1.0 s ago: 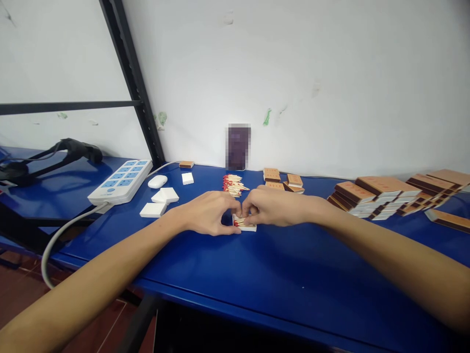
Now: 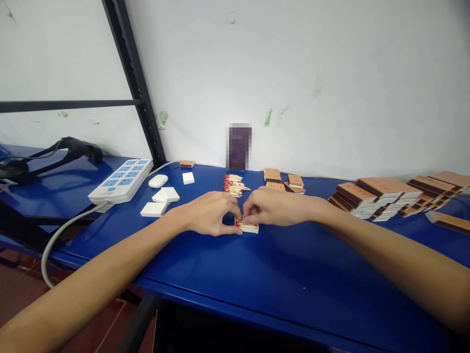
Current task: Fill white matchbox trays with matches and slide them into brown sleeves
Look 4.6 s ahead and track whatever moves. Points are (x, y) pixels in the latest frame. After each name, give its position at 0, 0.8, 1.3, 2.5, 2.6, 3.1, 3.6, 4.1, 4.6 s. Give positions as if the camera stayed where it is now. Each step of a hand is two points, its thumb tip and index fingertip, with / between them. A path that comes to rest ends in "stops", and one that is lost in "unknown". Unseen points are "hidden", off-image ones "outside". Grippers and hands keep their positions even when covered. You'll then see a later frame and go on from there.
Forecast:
left hand: (242, 234)/(241, 225) (243, 228)/(242, 219) (243, 227)/(239, 221) (224, 190)/(224, 195) (224, 190)/(224, 194) (227, 196)/(230, 197) stops
right hand: (246, 224)/(251, 230) (248, 219)/(257, 224) (245, 220)/(263, 224) (242, 191)/(238, 193) (243, 187)/(238, 189) (252, 191)/(252, 188) (249, 194)/(245, 189) (249, 195)/(248, 194) (259, 203)/(262, 207)

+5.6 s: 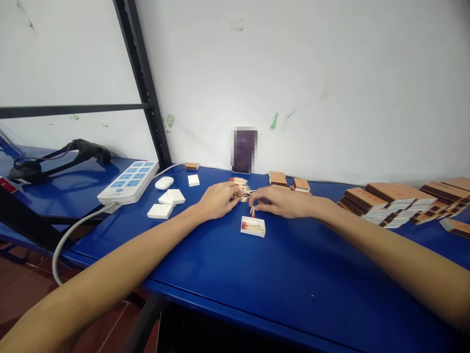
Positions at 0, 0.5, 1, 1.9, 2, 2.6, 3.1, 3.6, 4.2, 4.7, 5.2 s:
small bunch of red-tipped matches: (252, 210) (241, 207) stops
left hand: (239, 198)/(238, 200) (228, 199)/(227, 202) (237, 194)/(236, 197) (233, 203)/(232, 208) (232, 203)/(231, 208) (233, 204)/(233, 209) (229, 198)/(232, 199) (229, 200)/(234, 201) (229, 200)/(233, 201) (231, 201)/(237, 203) (228, 202)/(236, 204)
right hand: (256, 207)/(252, 211) (249, 207)/(249, 209) (247, 195)/(244, 199) (247, 209)/(245, 210) (247, 210)/(245, 211) (247, 211)/(246, 213) (248, 201)/(245, 205) (247, 207)/(243, 209) stops

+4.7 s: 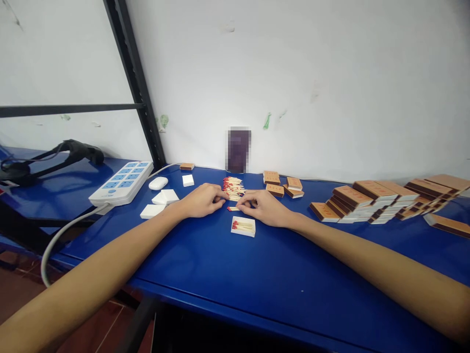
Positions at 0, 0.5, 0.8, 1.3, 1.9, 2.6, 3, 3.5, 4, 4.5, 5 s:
right hand: (239, 207)/(238, 212) (240, 208)/(239, 211) (239, 209)/(239, 211) (241, 206)/(241, 209) (241, 205)/(241, 209) (241, 208)/(242, 210) (240, 209)/(241, 211) (240, 207)/(239, 203) (239, 207)/(238, 207) (239, 206)/(236, 202) (239, 205)/(234, 199)

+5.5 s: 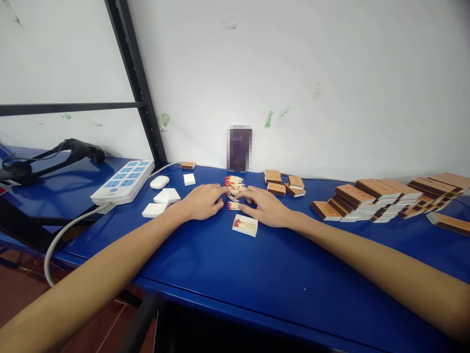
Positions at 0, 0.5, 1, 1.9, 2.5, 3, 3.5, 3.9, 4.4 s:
left hand: (221, 200)/(230, 195) (223, 200)/(229, 199) (227, 196)/(224, 199) (229, 198)/(227, 202) (222, 199)/(229, 202) (221, 199)/(229, 202) (229, 201)/(231, 203) (235, 208)/(233, 207) (236, 206)/(231, 206)
right hand: (240, 206)/(235, 199) (240, 206)/(234, 201) (241, 204)/(240, 206) (239, 205)/(240, 202) (240, 203)/(238, 202) (239, 202)/(239, 200) (238, 202)/(238, 204) (237, 208)/(235, 207) (239, 206)/(243, 211)

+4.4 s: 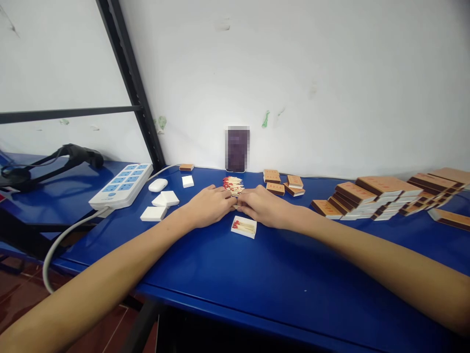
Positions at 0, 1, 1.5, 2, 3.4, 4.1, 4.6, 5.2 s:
white matchbox tray: (244, 227) (244, 227) (244, 227) (244, 227) (245, 229) (247, 229) (248, 229) (242, 213)
small bunch of red-tipped matches: (236, 206) (242, 209) (242, 222) (243, 223) hidden hidden hidden hidden
single red-tipped match: hidden hidden hidden hidden hidden (254, 231) (260, 244) (254, 239)
left hand: (234, 207)/(230, 207) (240, 216)/(232, 212) (237, 220)/(238, 215) (233, 218)/(228, 221) (240, 239)/(236, 223) (242, 237)/(242, 232) (241, 236)/(244, 232) (241, 221)/(240, 209)
right hand: (238, 207)/(242, 212) (245, 214)/(259, 218) (250, 225)/(258, 228) (250, 222)/(253, 227) (248, 227)/(250, 231) (252, 228)/(257, 234) (267, 227)/(262, 230) (265, 238)/(272, 243)

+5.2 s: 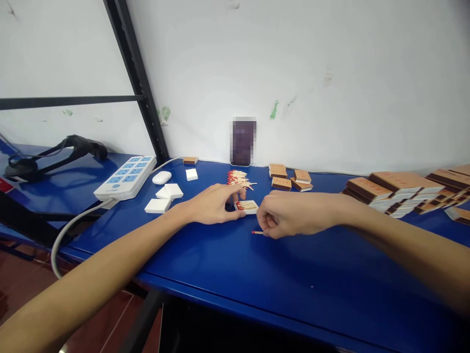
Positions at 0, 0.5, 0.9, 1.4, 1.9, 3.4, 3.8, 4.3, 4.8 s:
white matchbox tray: (248, 207) (251, 213) (253, 212) (259, 210) (253, 227) (248, 226) stops
single red-tipped match: (260, 233) (251, 208) hidden hidden hidden hidden hidden hidden hidden
left hand: (247, 214)/(245, 203) (248, 223)/(252, 205) (248, 211)/(245, 200) (243, 205)/(242, 202) (241, 205)/(239, 207) (226, 193)/(238, 190) (225, 194)/(240, 190) (228, 195)/(237, 193) (228, 193)/(232, 190)
right hand: (272, 233)/(278, 238) (256, 214)/(262, 214) (256, 222)/(258, 214) (262, 220)/(263, 210) (259, 240)/(254, 225) (247, 198)/(240, 196) (257, 193)/(249, 188) (253, 190)/(253, 189) (251, 187)/(253, 191)

